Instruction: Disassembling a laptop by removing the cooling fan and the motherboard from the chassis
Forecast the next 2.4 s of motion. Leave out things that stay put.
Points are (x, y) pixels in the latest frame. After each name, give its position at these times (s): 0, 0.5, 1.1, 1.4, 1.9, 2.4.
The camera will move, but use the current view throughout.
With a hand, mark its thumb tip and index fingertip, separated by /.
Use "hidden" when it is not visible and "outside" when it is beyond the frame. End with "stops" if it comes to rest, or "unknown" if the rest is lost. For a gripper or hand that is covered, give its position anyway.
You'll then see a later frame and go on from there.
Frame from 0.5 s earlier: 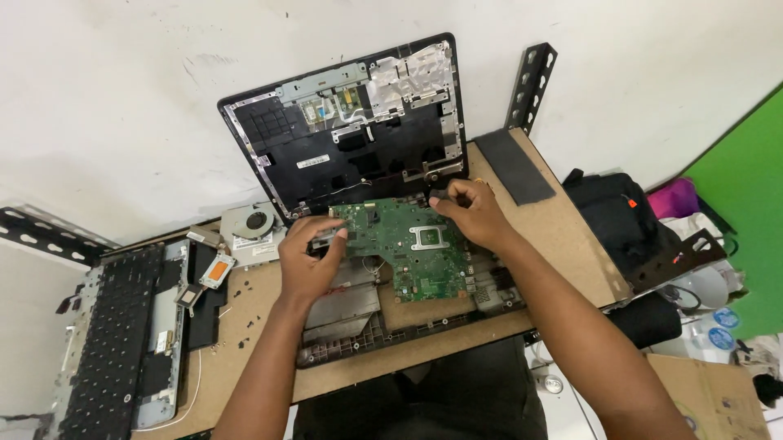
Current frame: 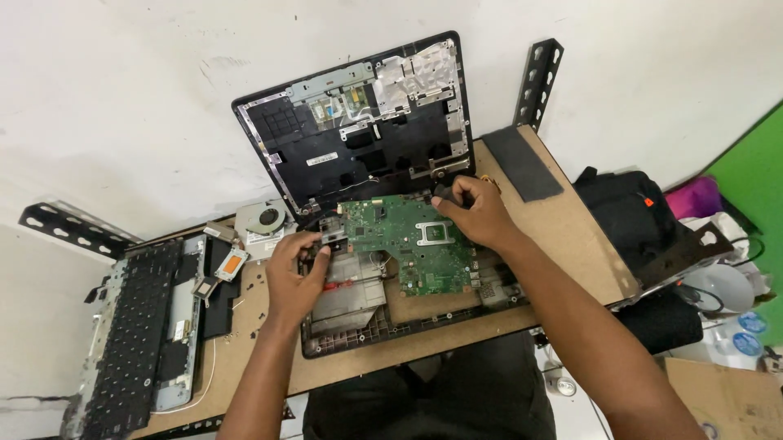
green laptop motherboard: (418, 238) (419, 241) (418, 246) (414, 244) (404, 235) (372, 250)
small black plastic sheet: (445, 193) (445, 194) (444, 198) (440, 196) (435, 192) (395, 238)
left hand: (323, 251)/(319, 237) (292, 290)/(291, 281) (332, 434)/(337, 433) outside unknown
right hand: (437, 199)/(461, 208) (435, 202)/(462, 207) (432, 204)/(466, 209) (429, 203)/(462, 208) (424, 200)/(453, 203) (432, 226)/(433, 190)

